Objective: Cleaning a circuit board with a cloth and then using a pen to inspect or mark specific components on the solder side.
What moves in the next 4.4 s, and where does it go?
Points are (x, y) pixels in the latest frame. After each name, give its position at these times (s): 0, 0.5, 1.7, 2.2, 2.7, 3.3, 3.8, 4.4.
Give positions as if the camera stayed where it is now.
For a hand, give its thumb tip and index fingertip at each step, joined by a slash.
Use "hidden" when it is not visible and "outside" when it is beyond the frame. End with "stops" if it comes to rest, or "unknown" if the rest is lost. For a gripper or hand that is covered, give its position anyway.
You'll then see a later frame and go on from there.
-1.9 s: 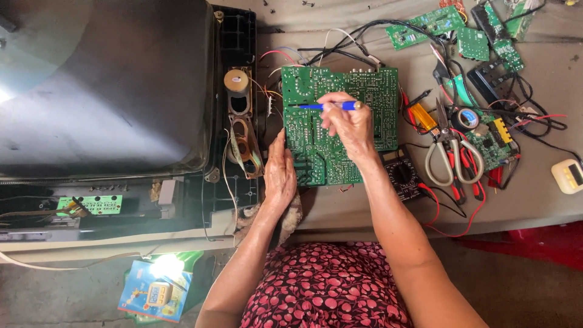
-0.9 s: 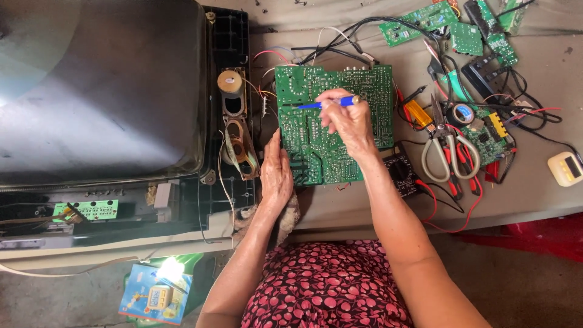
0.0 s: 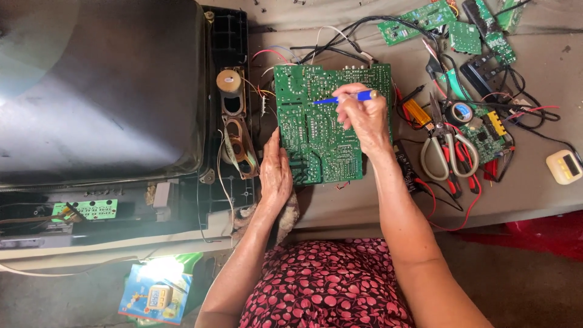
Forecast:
blue pen with gold end: (344, 98) (342, 101) (346, 111) (347, 109) (350, 111) (351, 112) (356, 109) (359, 109)
right hand: (342, 99)/(336, 95) (340, 100)/(334, 97) (342, 110)/(337, 107) (343, 109)/(339, 105) (348, 109)/(342, 107) (348, 112)/(342, 109) (353, 109)/(347, 105) (356, 108)/(350, 106)

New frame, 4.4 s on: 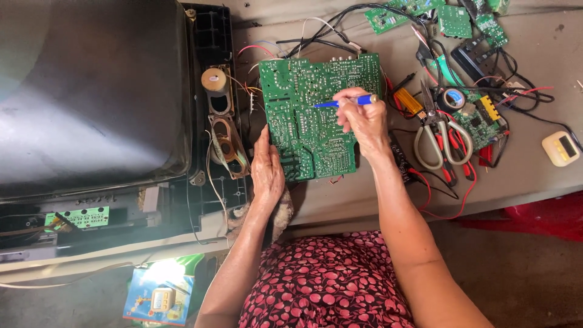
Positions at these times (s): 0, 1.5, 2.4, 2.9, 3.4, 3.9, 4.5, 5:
blue pen with gold end: (345, 102) (351, 108) (343, 111) (343, 110) (357, 112) (349, 113) (357, 119) (351, 119)
right hand: (342, 101)/(336, 99) (349, 108)/(343, 105) (338, 110)/(333, 107) (339, 110)/(333, 107) (352, 111)/(347, 106) (344, 111)/(340, 108) (354, 118)/(348, 114) (347, 118)/(342, 113)

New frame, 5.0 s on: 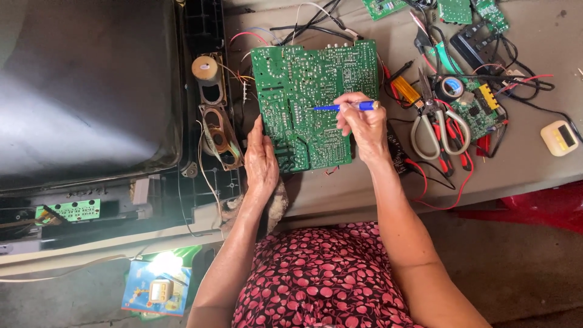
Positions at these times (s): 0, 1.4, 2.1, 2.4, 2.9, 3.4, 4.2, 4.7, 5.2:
blue pen with gold end: (345, 108) (357, 106) (359, 95) (359, 95) (357, 96) (366, 98) (363, 98) (363, 101) (353, 106)
right hand: (342, 106)/(336, 102) (352, 105)/(347, 100) (356, 93)/(349, 88) (355, 94)/(350, 90) (353, 95)/(347, 92) (361, 96)/(356, 93) (359, 98)/(353, 94) (360, 101)/(353, 97) (348, 108)/(342, 103)

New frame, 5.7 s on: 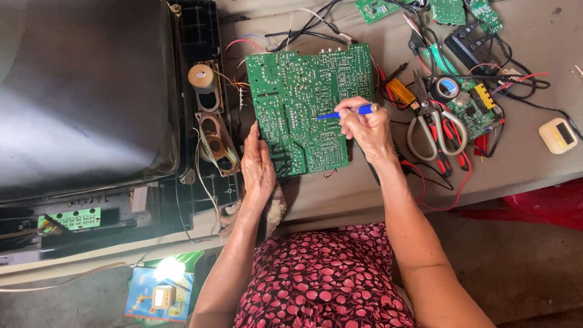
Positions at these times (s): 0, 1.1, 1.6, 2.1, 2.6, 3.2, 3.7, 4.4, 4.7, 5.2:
blue pen with gold end: (347, 113) (347, 112) (321, 114) (320, 111) (319, 115) (313, 117) (317, 116) (324, 118) (320, 121) (326, 123)
right hand: (343, 115)/(337, 111) (343, 113)/(337, 110) (315, 116)/(310, 112) (316, 115)/(311, 110) (317, 121)/(311, 116) (313, 123)/(305, 117) (314, 122)/(307, 116) (322, 124)/(316, 118) (319, 126)/(312, 121) (324, 127)/(318, 121)

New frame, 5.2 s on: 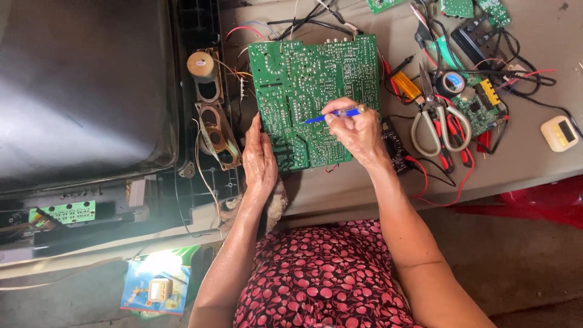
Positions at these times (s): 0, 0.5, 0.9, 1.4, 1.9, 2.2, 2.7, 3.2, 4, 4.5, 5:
blue pen with gold end: (333, 116) (334, 115) (341, 113) (341, 111) (337, 118) (341, 114) (330, 146) (276, 164) (236, 101) (233, 99) (227, 96)
left hand: (262, 135)/(257, 112) (263, 137)/(258, 112) (264, 135)/(258, 112) (264, 137)/(259, 113) (264, 136)/(259, 113) (263, 137)/(258, 113) (300, 155)/(301, 137) (285, 158)/(283, 143) (239, 98)/(237, 94) (233, 95)/(232, 92) (228, 91)/(227, 89)
right hand: (331, 120)/(324, 114) (331, 120)/(326, 114) (337, 116)/(331, 111) (338, 114)/(331, 110) (335, 123)/(328, 117) (338, 120)/(333, 113) (327, 149)/(326, 139) (285, 192)/(290, 151) (335, 111)/(349, 90) stops

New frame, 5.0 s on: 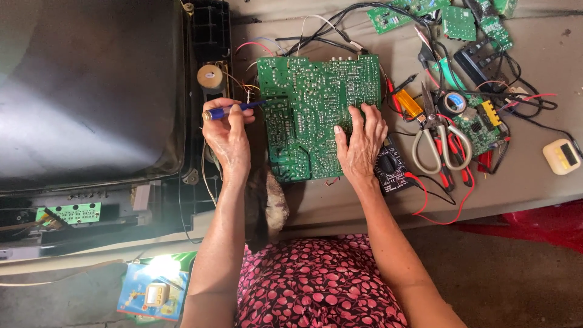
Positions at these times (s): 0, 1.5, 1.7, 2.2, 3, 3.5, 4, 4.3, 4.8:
blue pen with gold end: (233, 109) (240, 111) (238, 110) (252, 97) (243, 90) (241, 78) (239, 71) (252, 75) (260, 58)
left hand: (234, 105)/(233, 102) (241, 107)/(241, 106) (239, 106)/(239, 105) (253, 94)/(251, 91) (241, 84)/(240, 85) (242, 73)/(240, 71) (241, 68)/(239, 65) (254, 71)/(254, 68) (260, 55)/(259, 55)

